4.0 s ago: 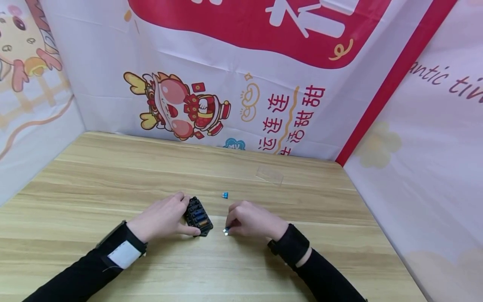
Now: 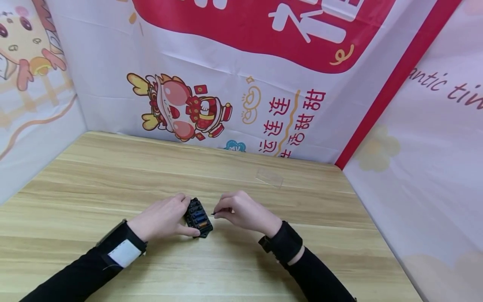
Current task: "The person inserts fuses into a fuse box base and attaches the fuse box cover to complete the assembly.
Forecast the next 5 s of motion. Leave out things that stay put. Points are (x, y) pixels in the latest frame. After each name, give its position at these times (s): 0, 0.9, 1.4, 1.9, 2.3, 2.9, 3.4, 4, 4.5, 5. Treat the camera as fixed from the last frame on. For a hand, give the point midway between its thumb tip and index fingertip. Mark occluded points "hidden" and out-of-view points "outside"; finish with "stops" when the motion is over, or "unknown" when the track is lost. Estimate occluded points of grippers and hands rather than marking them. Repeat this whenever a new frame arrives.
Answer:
blue blade fuse: (214, 214) (200, 205) (201, 206) (201, 206) (201, 208) (200, 211) stops
left hand: (192, 215) (192, 217) (193, 219) (195, 219) (195, 221) stops
right hand: (211, 216) (198, 206) (199, 206) (200, 206) (199, 207) (197, 211) stops

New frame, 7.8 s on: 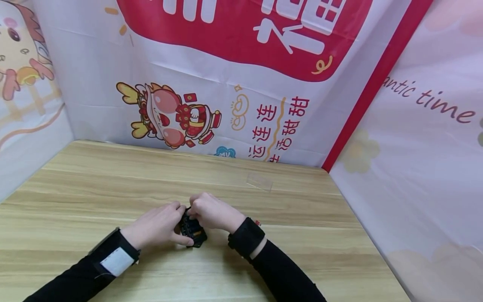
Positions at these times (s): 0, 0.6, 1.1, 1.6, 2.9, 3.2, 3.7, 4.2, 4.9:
right hand: (187, 216) (186, 216) (188, 218) (186, 217) (226, 198) (241, 206) (254, 220) (252, 224) (250, 224)

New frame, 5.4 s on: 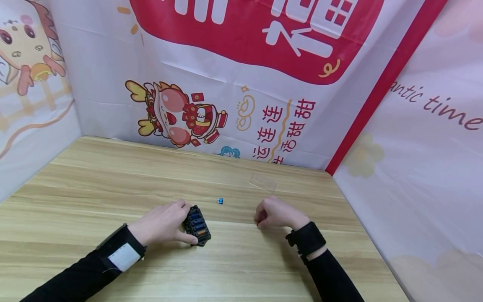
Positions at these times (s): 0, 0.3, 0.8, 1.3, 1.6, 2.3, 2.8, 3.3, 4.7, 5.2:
red blade fuse: (257, 223) (257, 223) (256, 222) (256, 222) (256, 222) (255, 223) (255, 223) (255, 223) hidden (237, 205)

